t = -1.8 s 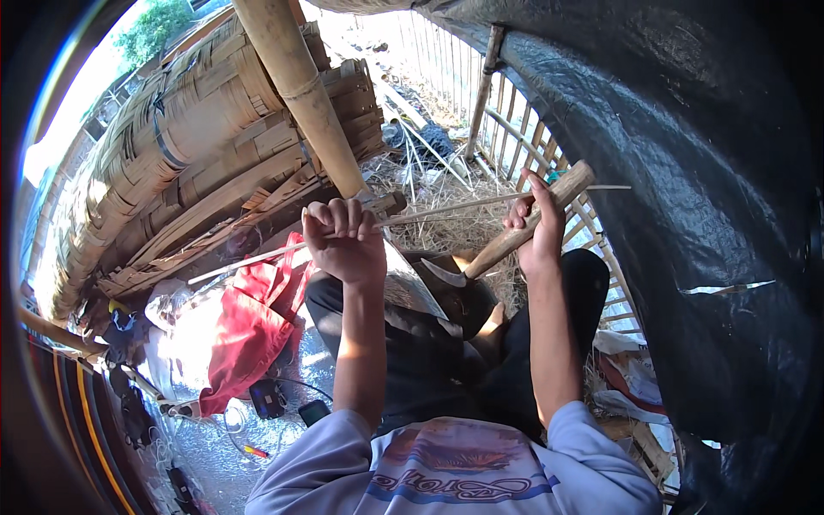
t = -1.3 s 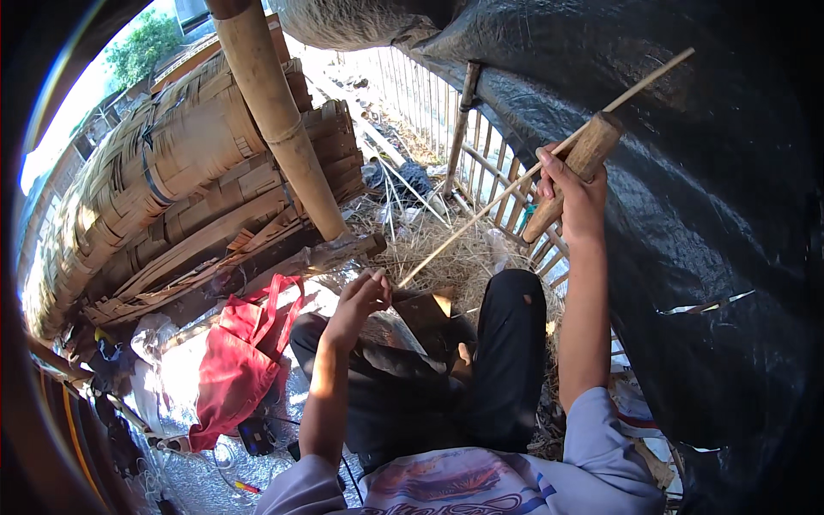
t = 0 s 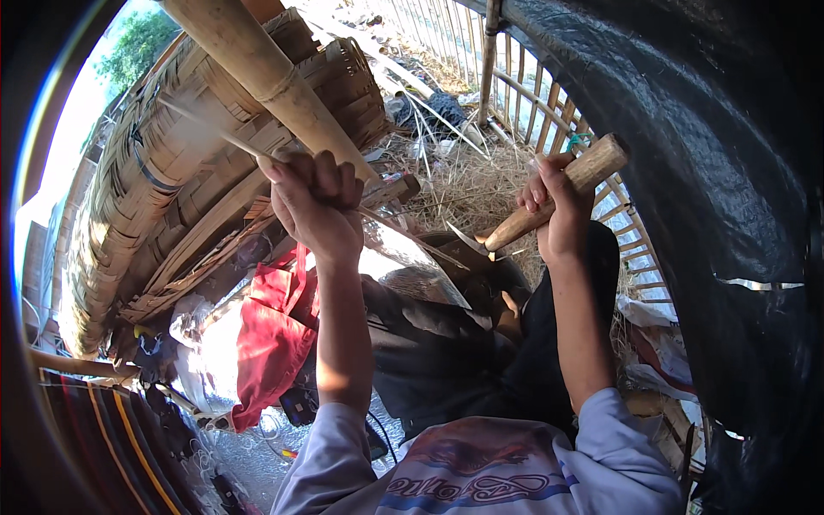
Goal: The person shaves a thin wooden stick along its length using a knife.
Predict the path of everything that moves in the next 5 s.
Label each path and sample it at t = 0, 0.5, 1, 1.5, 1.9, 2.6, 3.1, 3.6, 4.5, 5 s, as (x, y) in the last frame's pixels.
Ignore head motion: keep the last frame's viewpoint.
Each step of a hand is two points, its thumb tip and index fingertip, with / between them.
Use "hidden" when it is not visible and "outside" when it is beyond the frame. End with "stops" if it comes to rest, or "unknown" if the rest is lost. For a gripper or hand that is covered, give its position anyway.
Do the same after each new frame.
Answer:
thin wooden stick: (364, 211) (366, 224) (380, 221) (376, 215) (401, 197) (413, 192) (429, 186) (427, 184) (416, 181) (412, 182)
knife with wooden handle: (541, 209) (531, 268) (514, 282) (530, 264) (538, 249) (544, 237) (535, 234) (524, 239) (507, 240) (506, 238)
left hand: (263, 167)/(305, 171) (245, 201)/(296, 219) (262, 193)/(313, 206) (268, 186)/(311, 199) (292, 156)/(336, 186) (299, 136)/(345, 168) (333, 128)/(369, 155) (326, 131)/(365, 161) (300, 128)/(345, 160) (302, 131)/(344, 164)
right hand: (541, 164)/(542, 170) (570, 247)/(567, 256) (511, 266)/(524, 272) (562, 244)/(561, 252) (579, 236)/(584, 239) (581, 222)/(584, 230) (553, 216)/(552, 225) (518, 219)/(527, 228) (490, 225)/(499, 235) (496, 223)/(506, 230)

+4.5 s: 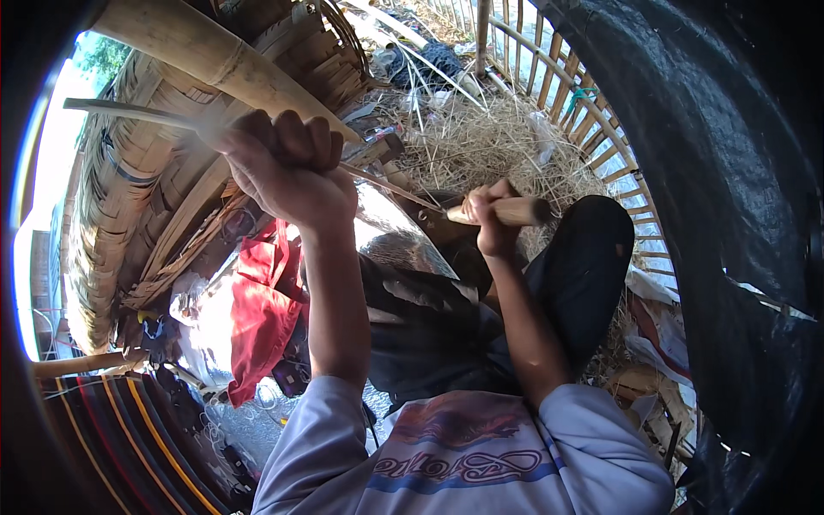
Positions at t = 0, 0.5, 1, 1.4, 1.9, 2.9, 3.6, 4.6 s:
thin wooden stick: (350, 170) (347, 170) (334, 186) (339, 189) (345, 180) (340, 178) (329, 194) (353, 179)
knife with wooden handle: (491, 212) (493, 207) (495, 211) (485, 212) (488, 207) (495, 212) (504, 210) (533, 194)
left hand: (205, 138)/(269, 156) (211, 138)/(271, 158) (200, 166)/(257, 175) (201, 170)/(263, 177) (210, 149)/(269, 160) (202, 143)/(263, 163) (202, 184)/(261, 188) (214, 172)/(277, 181)
right hand: (472, 196)/(482, 207) (481, 191)/(493, 198) (488, 195)/(497, 201) (472, 198)/(480, 205) (479, 195)/(483, 199) (488, 203)/(491, 208) (509, 183)/(520, 194) (563, 165)/(561, 180)

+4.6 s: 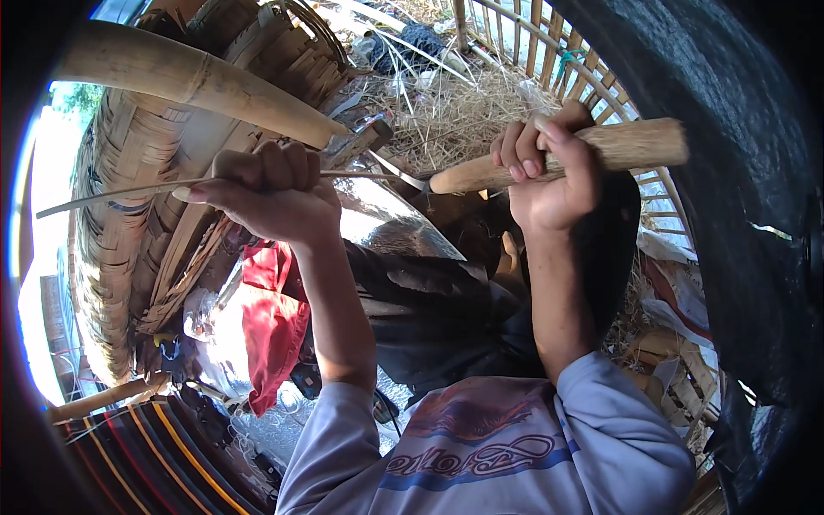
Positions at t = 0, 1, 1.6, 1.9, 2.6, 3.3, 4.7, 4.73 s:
thin wooden stick: (330, 174) (343, 167) (339, 172) (328, 178) (330, 183) (335, 181) (321, 202) (319, 203)
knife with wooden handle: (528, 164) (510, 157) (492, 166) (489, 166) (481, 167) (485, 173) (482, 166) (482, 166)
left hand: (183, 193)/(251, 190) (194, 174)/(266, 169) (186, 181)/(261, 174) (181, 193)/(251, 183) (186, 212)/(255, 200) (189, 203)/(259, 192) (179, 253)/(240, 227) (179, 253)/(242, 228)
right hand: (558, 128)/(557, 144) (498, 133)/(510, 145) (474, 151)/(485, 154) (474, 150)/(487, 156) (463, 152)/(471, 153) (470, 161)/(474, 167) (463, 154)/(473, 157) (462, 157)/(471, 160)

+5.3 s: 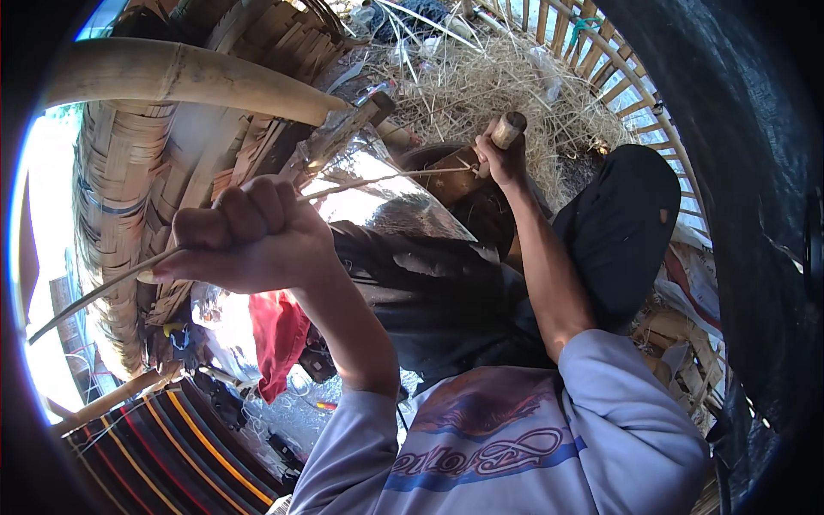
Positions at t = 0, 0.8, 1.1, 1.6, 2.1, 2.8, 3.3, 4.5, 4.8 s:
thin wooden stick: (313, 196) (302, 210) (308, 241) (338, 229) (327, 248) (381, 220) (367, 249) (406, 271) (414, 265)
knife with wooden handle: (494, 149) (507, 154) (502, 152) (473, 169) (512, 183) (518, 199) (528, 190) (554, 284) (557, 276)
left hand: (157, 276)/(226, 243) (163, 285)/(222, 260) (180, 327)/(232, 297) (187, 322)/(236, 296) (194, 309)/(250, 284) (177, 333)/(251, 301) (200, 366)/(269, 328) (310, 403)/(341, 387) (333, 405)/(357, 389)
right hand: (476, 138)/(484, 146) (491, 138)/(500, 144) (485, 141)/(491, 144) (459, 177)/(464, 170) (487, 185)/(492, 183) (495, 192)/(500, 191) (523, 181)/(524, 182) (566, 323)/(570, 309) (553, 297)/(564, 290)

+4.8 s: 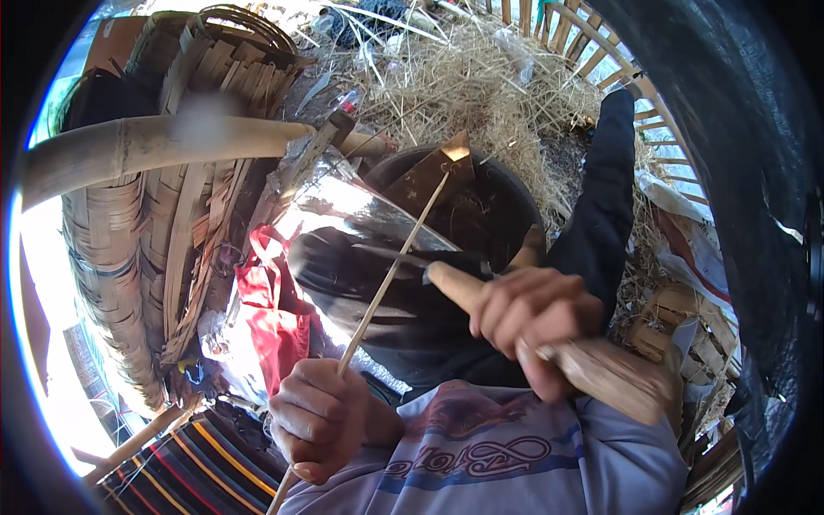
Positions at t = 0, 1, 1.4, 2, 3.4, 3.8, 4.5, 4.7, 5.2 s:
thin wooden stick: (367, 318) (366, 302) (363, 297) (340, 291) (314, 321) (307, 328) (302, 323) (304, 320) (308, 305)
knife with wooden handle: (515, 324) (487, 255) (483, 248) (534, 286) (487, 262) (486, 283) (489, 235) (475, 267) (471, 226)
left hand: (299, 462)/(330, 437) (290, 428)/(316, 413) (278, 423)/(309, 409) (252, 394)/(289, 394) (256, 428)/(272, 418) (252, 430)/(272, 418) (235, 404)/(257, 404) (240, 404)/(260, 404) (229, 404)/(259, 403)
right hand: (509, 349)/(524, 339) (475, 270)/(491, 270) (468, 263)/(484, 263) (534, 291)/(544, 287) (483, 271)/(498, 263) (486, 282)/(501, 280) (469, 241)/(484, 242) (467, 284)/(483, 277) (453, 235)/(469, 230)

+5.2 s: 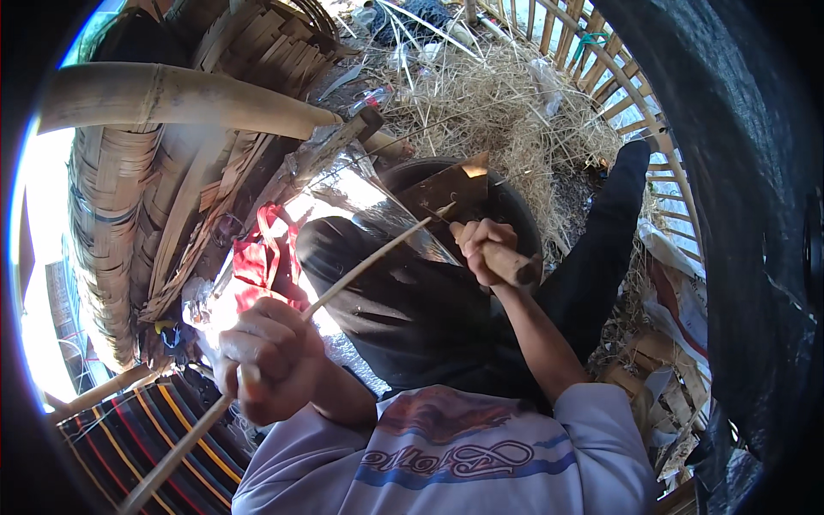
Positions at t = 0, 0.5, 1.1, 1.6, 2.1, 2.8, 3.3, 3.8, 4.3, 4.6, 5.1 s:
thin wooden stick: (322, 300) (329, 292) (329, 270) (359, 237) (372, 222) (391, 223) (401, 195) (371, 209) (377, 229) (374, 239) (366, 235)
knife with wooden handle: (479, 246) (494, 227) (503, 234) (502, 203) (486, 186) (495, 195) (505, 219) (497, 221) (495, 210) (494, 225) (484, 202)
left hand: (231, 389)/(254, 390) (234, 361)/(263, 370) (221, 357)/(254, 354) (220, 390)/(283, 357) (172, 319)/(233, 317) (205, 350)/(266, 341) (272, 253)/(326, 266) (158, 322)/(225, 322) (179, 358)/(251, 341) (180, 378)/(248, 357) (182, 369)/(250, 343)
right hand: (461, 252)/(476, 250) (479, 225)/(491, 227) (494, 227)/(504, 229) (500, 197)/(508, 204) (497, 208)/(502, 204) (498, 216)/(511, 211) (523, 252)/(531, 238) (491, 248)/(506, 236) (496, 228)/(501, 229) (484, 238)/(493, 234) (478, 206)/(485, 208)

